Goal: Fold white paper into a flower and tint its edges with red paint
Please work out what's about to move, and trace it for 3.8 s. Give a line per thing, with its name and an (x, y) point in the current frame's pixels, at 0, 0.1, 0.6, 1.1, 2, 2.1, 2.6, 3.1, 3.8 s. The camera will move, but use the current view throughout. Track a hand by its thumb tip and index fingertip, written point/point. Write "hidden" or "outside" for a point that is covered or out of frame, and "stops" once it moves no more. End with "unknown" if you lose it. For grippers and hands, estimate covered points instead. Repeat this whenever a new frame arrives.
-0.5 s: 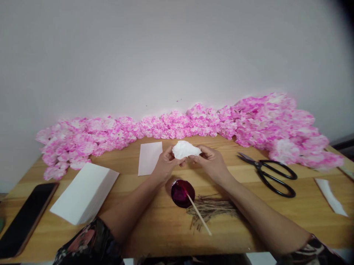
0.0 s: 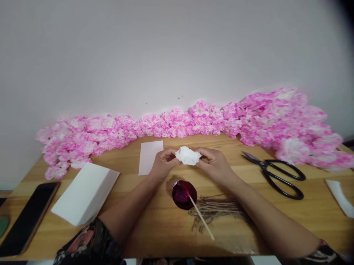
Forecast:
white paper flower: (188, 156) (188, 155) (186, 153) (191, 145) (187, 152) (186, 152) (185, 148) (187, 154) (191, 149)
left hand: (184, 159)/(181, 157) (185, 160)/(183, 158) (191, 162)/(186, 150) (174, 145)/(180, 146) (184, 157)/(182, 154) (183, 157)/(183, 154) (180, 153)/(179, 151) (183, 157)/(185, 155) (185, 154)/(182, 149)
right hand: (193, 159)/(189, 160) (193, 159)/(189, 160) (192, 157)/(189, 156) (194, 149)/(196, 152) (191, 155)/(190, 153) (191, 156)/(190, 155) (192, 153)/(191, 150) (192, 156)/(191, 157) (194, 154)/(192, 148)

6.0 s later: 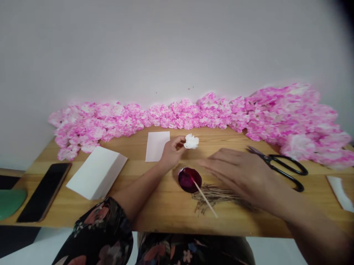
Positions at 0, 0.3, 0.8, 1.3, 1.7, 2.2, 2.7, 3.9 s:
thin wooden paint stick: (205, 197) (205, 198) (210, 188) (227, 160) (230, 133) (227, 136) stops
right hand: (214, 169)/(196, 166) (208, 197)/(195, 190) (205, 185)/(195, 183) (244, 150)/(231, 158) (247, 126)/(236, 129) (242, 134)/(228, 134) (246, 132)/(232, 135) (240, 132)/(231, 136)

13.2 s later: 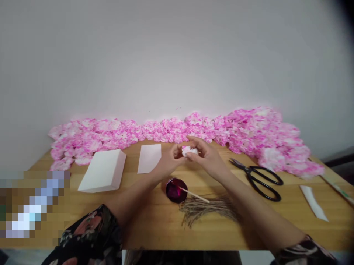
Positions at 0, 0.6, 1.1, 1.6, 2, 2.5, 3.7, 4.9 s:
left hand: (192, 157)/(189, 149) (188, 157)/(183, 150) (187, 157)/(182, 154) (177, 148)/(177, 154) (183, 155)/(182, 155) (184, 157)/(182, 155) (184, 156)/(182, 153) (184, 154)/(179, 152)
right hand: (188, 152)/(187, 137) (187, 160)/(185, 151) (190, 158)/(186, 155) (195, 154)/(192, 153) (193, 156)/(190, 155) (193, 156)/(190, 156) (191, 157)/(188, 157) (206, 206)/(196, 185)

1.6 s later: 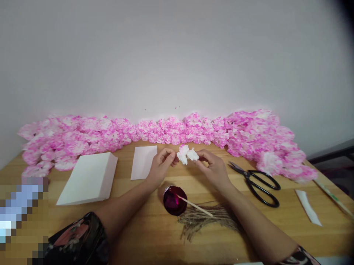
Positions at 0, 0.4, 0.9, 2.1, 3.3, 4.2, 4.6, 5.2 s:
thin wooden paint stick: (194, 205) (194, 205) (194, 205) (194, 205) (194, 205) (196, 199) (199, 200) (204, 200)
left hand: (175, 153)/(175, 158) (181, 159)/(180, 159) (183, 162)/(180, 160) (183, 160)/(179, 157) (182, 158)/(177, 156) (182, 158)/(180, 155) (182, 159)/(179, 156) (179, 157)/(176, 152)
right hand: (194, 159)/(191, 157) (192, 160)/(188, 159) (192, 161)/(188, 160) (190, 162)/(187, 162) (207, 218)/(196, 194) (197, 204)/(190, 198) unknown

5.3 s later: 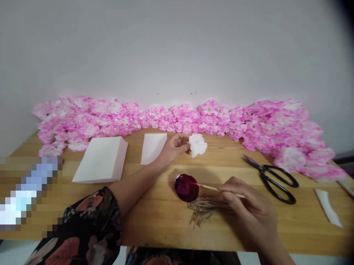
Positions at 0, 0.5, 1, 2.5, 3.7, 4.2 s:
thin wooden paint stick: (218, 190) (212, 190) (205, 196) stops
left hand: (194, 145)/(189, 140) (195, 146)/(190, 141) (191, 145)/(188, 139) (189, 149)/(194, 150) stops
right hand: (223, 191)/(218, 191) (216, 192)/(211, 193) (217, 196)/(206, 188) (205, 149)/(199, 147) stops

